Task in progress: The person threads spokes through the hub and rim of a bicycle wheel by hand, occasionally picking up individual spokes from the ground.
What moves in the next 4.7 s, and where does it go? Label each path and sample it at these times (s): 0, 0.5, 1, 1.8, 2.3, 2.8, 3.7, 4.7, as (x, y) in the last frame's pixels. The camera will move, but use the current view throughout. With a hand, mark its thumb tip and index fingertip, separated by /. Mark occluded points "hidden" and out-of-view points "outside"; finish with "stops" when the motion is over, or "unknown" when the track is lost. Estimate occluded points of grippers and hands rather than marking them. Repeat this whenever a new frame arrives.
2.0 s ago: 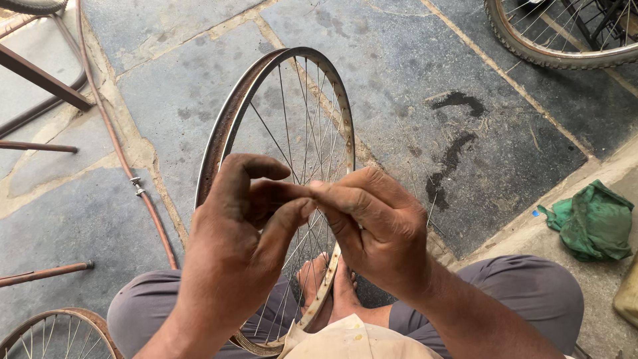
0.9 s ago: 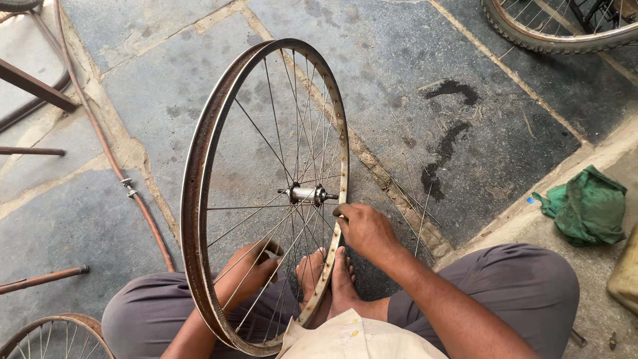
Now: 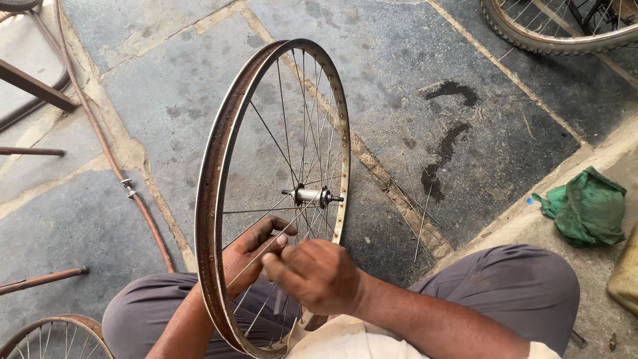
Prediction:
rusty spoked bicycle wheel with silver hub: (297, 195) (297, 195) (290, 195) (284, 192) (282, 193) (285, 196) (301, 190) (287, 203)
round metal spoke wrench: hidden hidden hidden (368, 187) hidden hidden (335, 195) (279, 174)
thin metal spoke: (261, 254) (331, 219) (304, 215) (156, 43) (311, 131) (449, 209) stops
left hand: (282, 236)/(291, 230) (269, 211)/(267, 204) (272, 197)/(272, 195) (140, 104)/(144, 91) (183, 215)/(210, 180) (224, 224)/(229, 209) (259, 250)/(265, 198) (216, 155)/(243, 157)
right hand: (270, 274)/(272, 261) (338, 219)/(343, 227) (321, 233)/(329, 238) (333, 169)/(347, 128) (430, 173)/(430, 174) (397, 184)/(404, 182) (341, 208)/(341, 194) (273, 197)/(282, 177)

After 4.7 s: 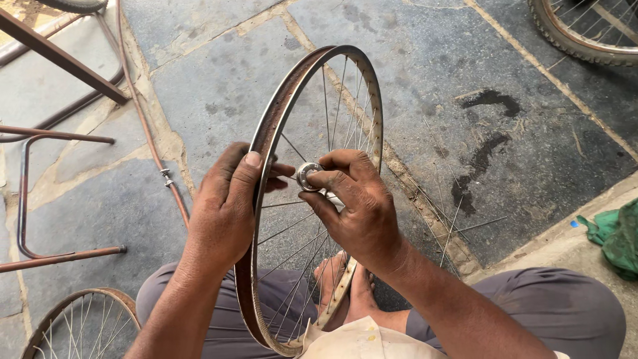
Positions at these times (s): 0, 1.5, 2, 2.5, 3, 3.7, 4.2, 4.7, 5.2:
round metal spoke wrench: (309, 177) hidden (261, 170) (264, 170) (260, 183) (354, 177) (362, 187) hidden hidden
thin metal spoke: hidden hidden hidden hidden hidden (282, 193) (296, 186) (303, 182) (305, 184)
left hand: (252, 155)/(276, 158) (240, 159)/(251, 141) (237, 159)/(241, 140) (241, 158)/(247, 142) (240, 158)/(251, 144) (236, 153)/(224, 119) (171, 137)/(162, 135) (309, 160)/(318, 174) (334, 169)/(354, 188)
right hand: (301, 198)/(312, 179) (263, 171)/(244, 166) (241, 176)/(262, 160) (259, 178)/(269, 168) (264, 164)/(257, 164) (362, 174)/(361, 171) (369, 185)/(358, 176) (362, 200)/(361, 201) (362, 203)/(362, 204)

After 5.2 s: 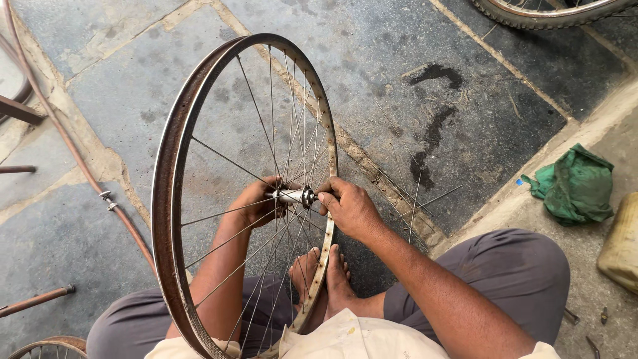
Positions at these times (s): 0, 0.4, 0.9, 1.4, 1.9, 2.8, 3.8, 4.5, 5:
thin metal spoke: (257, 187) (258, 188) (260, 189) (310, 180) (438, 174) (392, 228) stops
left hand: (287, 166)/(310, 182) (295, 157)/(302, 167) (269, 171)/(280, 174) (271, 171)/(290, 168) (276, 149)/(306, 164) (84, 115)/(72, 85) (180, 216)/(105, 170) (239, 312)/(222, 274) (241, 232)/(236, 194)
right hand: (321, 197)/(321, 197) (322, 195)/(323, 198) (320, 194)/(321, 195) (338, 166)/(341, 175) (454, 142)/(459, 151) (390, 159)/(389, 156) (413, 198)/(413, 190) (394, 199)/(399, 194) (390, 202)/(395, 196)

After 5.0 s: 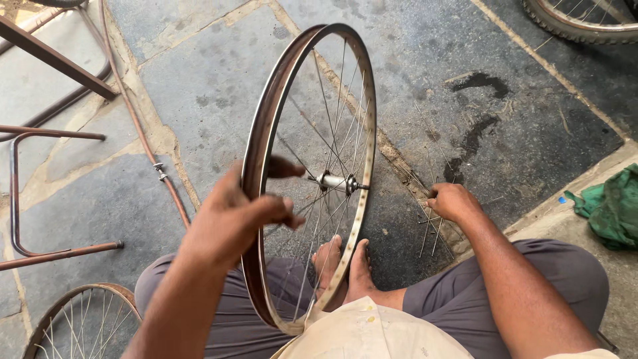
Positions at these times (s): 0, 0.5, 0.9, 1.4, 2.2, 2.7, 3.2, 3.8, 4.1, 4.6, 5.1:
rusty spoked bicycle wheel with silver hub: (324, 182) (323, 179) (320, 181) (311, 179) (304, 173) (307, 173) (307, 177) (311, 178) (311, 177) stops
round metal spoke wrench: hidden hidden (418, 187) (336, 181) (284, 188) (258, 193) (244, 201) (244, 206) (244, 208) (246, 202) (258, 203)
left hand: (291, 192)/(287, 163) (276, 197)/(285, 199) (260, 196)/(275, 205) (213, 187)/(242, 184) (221, 205)/(227, 171) (221, 205)/(223, 173) (221, 206)/(223, 173) (222, 203)/(232, 194) (220, 204)/(223, 196) (223, 202)/(224, 173) (219, 201)/(224, 167)
right hand: (422, 202)/(427, 198) (417, 202)/(423, 198) (418, 182)/(411, 175) (344, 193)/(344, 175) (278, 209)/(283, 192) (266, 206)/(260, 189) (234, 218)/(237, 192) (233, 215)/(243, 187) (237, 224)/(239, 188) (243, 207)/(238, 197) (245, 223)/(239, 184)

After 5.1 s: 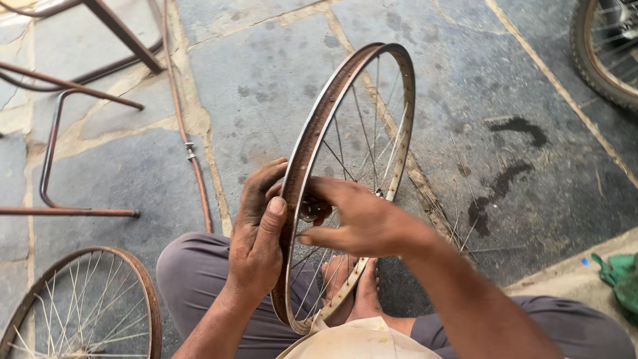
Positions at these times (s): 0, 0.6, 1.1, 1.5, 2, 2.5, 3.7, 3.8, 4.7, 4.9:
rusty spoked bicycle wheel with silver hub: (349, 185) (330, 189) (340, 193) (348, 193) (339, 195) (343, 193) (390, 195) (391, 194) (376, 198) (374, 200)
round metal spoke wrench: (312, 209) hidden hidden hidden hidden hidden (346, 192) (338, 186) (355, 186) (359, 186)
left hand: (279, 201)/(287, 168) (302, 224)/(304, 179) (316, 220)/(321, 179) (332, 218)/(338, 178) (323, 224)/(327, 182) (316, 219)/(301, 187) (326, 175)/(316, 155) (328, 180)/(314, 152) (335, 180)/(328, 154) (340, 190)/(337, 153)
right hand: (297, 226)/(298, 187) (336, 228)/(323, 201) (338, 214)/(347, 218) (338, 199)/(346, 184) (356, 213)/(348, 197) (328, 227)/(342, 181) (338, 199)/(349, 169) (347, 176)/(345, 155) (363, 175)/(362, 159) (369, 168)/(368, 157)

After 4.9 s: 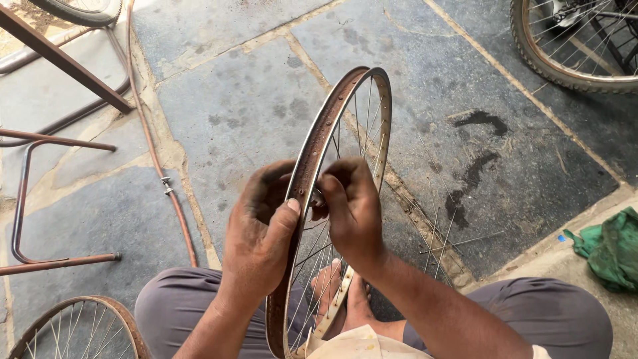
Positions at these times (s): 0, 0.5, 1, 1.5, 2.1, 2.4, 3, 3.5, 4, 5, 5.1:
rusty spoked bicycle wheel with silver hub: (329, 209) (328, 213) (327, 199) (332, 197) (331, 201) (331, 199) (333, 200) (335, 203) (332, 203) (324, 209) (325, 214)
round metal spoke wrench: (317, 197) (322, 191) (324, 205) (320, 200) (323, 195) (324, 192) (325, 189) (323, 192) (320, 196) (324, 162) (353, 152)
left hand: (294, 204)/(288, 169) (299, 200)/(294, 169) (297, 198)/(289, 173) (299, 201)/(287, 170) (299, 194)/(293, 156) (297, 195)/(290, 165) (301, 195)/(310, 178) (300, 191)/(309, 178) (300, 190)/(307, 175) (298, 165)/(290, 170) (305, 169)/(294, 166)
right hand: (322, 179)/(323, 168) (320, 199)/(324, 177) (319, 204)/(321, 182) (320, 197)/(317, 181) (326, 169)/(326, 164) (327, 175)/(322, 167) (325, 171)/(309, 174) (332, 189)/(312, 172) (330, 194)/(309, 176) (327, 159)/(320, 162) (350, 153)/(341, 154)

